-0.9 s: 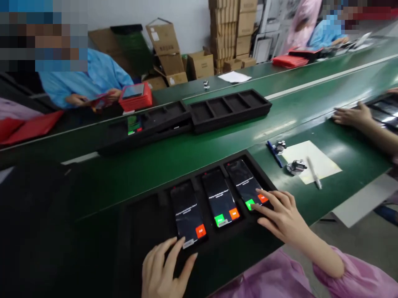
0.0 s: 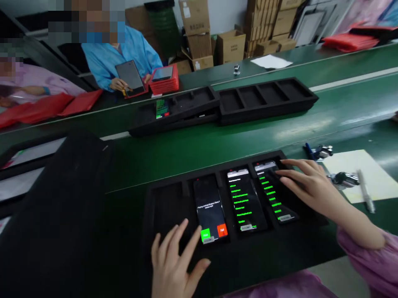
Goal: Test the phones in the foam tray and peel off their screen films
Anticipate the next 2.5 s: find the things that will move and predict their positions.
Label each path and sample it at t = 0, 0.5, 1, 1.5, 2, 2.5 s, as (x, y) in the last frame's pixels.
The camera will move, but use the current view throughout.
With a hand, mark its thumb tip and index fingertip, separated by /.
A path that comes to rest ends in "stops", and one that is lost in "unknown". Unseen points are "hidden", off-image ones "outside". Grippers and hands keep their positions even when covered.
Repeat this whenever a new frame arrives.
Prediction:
left hand: (206, 250)/(203, 227) (216, 201)/(206, 192) (202, 200)/(193, 184) (201, 200)/(201, 189) (205, 199)/(202, 187) (240, 198)/(235, 181)

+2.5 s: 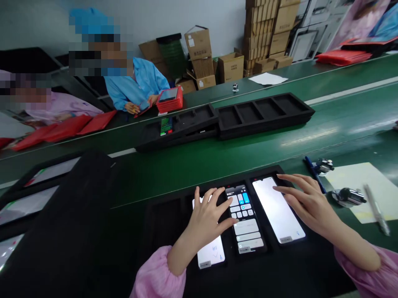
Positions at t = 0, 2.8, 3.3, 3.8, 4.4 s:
black foam tray with three phones: (230, 223) (285, 132) stops
empty black foam tray: (264, 113) (264, 113) (264, 113) (270, 107) (268, 100)
left hand: (236, 219)/(231, 200) (249, 147)/(245, 146) (192, 151)/(191, 153) (158, 144)/(153, 141) (156, 144)/(152, 142)

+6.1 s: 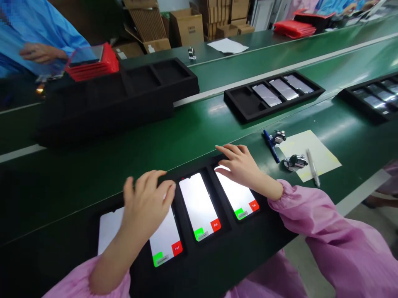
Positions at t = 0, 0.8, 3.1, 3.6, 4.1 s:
clear screen film: (238, 190) (232, 210) (229, 186) stops
clear screen film: (200, 206) (200, 206) (200, 206) (188, 221) (188, 177)
left hand: (168, 188)/(169, 189) (219, 217)/(230, 230) unknown
right hand: (216, 167)/(220, 168) (270, 230)/(258, 237) (242, 219)/(236, 214) (202, 237)/(215, 249) (192, 168)/(194, 169)

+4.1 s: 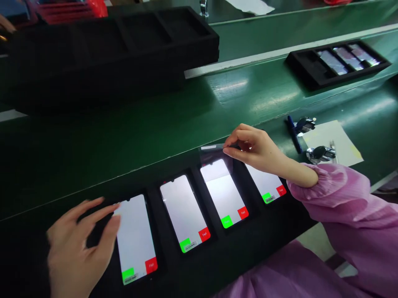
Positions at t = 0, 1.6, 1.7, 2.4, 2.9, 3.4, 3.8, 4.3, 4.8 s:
clear screen film: (215, 159) (216, 195) (216, 190) (221, 196) (222, 200) stops
clear screen film: (185, 213) (185, 213) (185, 213) (185, 213) (178, 239) (173, 190) (174, 195) (172, 205) (184, 213)
clear screen film: (136, 239) (136, 239) (136, 239) (136, 239) (136, 239) (136, 239) (136, 239) (136, 239) outside
right hand: (224, 149)/(225, 151) (228, 192)/(228, 197) (228, 189)/(227, 193) (233, 237)/(222, 215) (202, 258)/(214, 264) (171, 180)/(172, 180) (172, 188)/(172, 189) (171, 201)/(171, 203) (159, 285)/(154, 289)

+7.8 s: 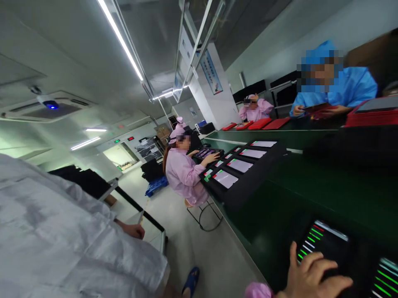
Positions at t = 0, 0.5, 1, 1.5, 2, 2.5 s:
left hand: outside/(347, 278) (325, 264)/(326, 244) unknown

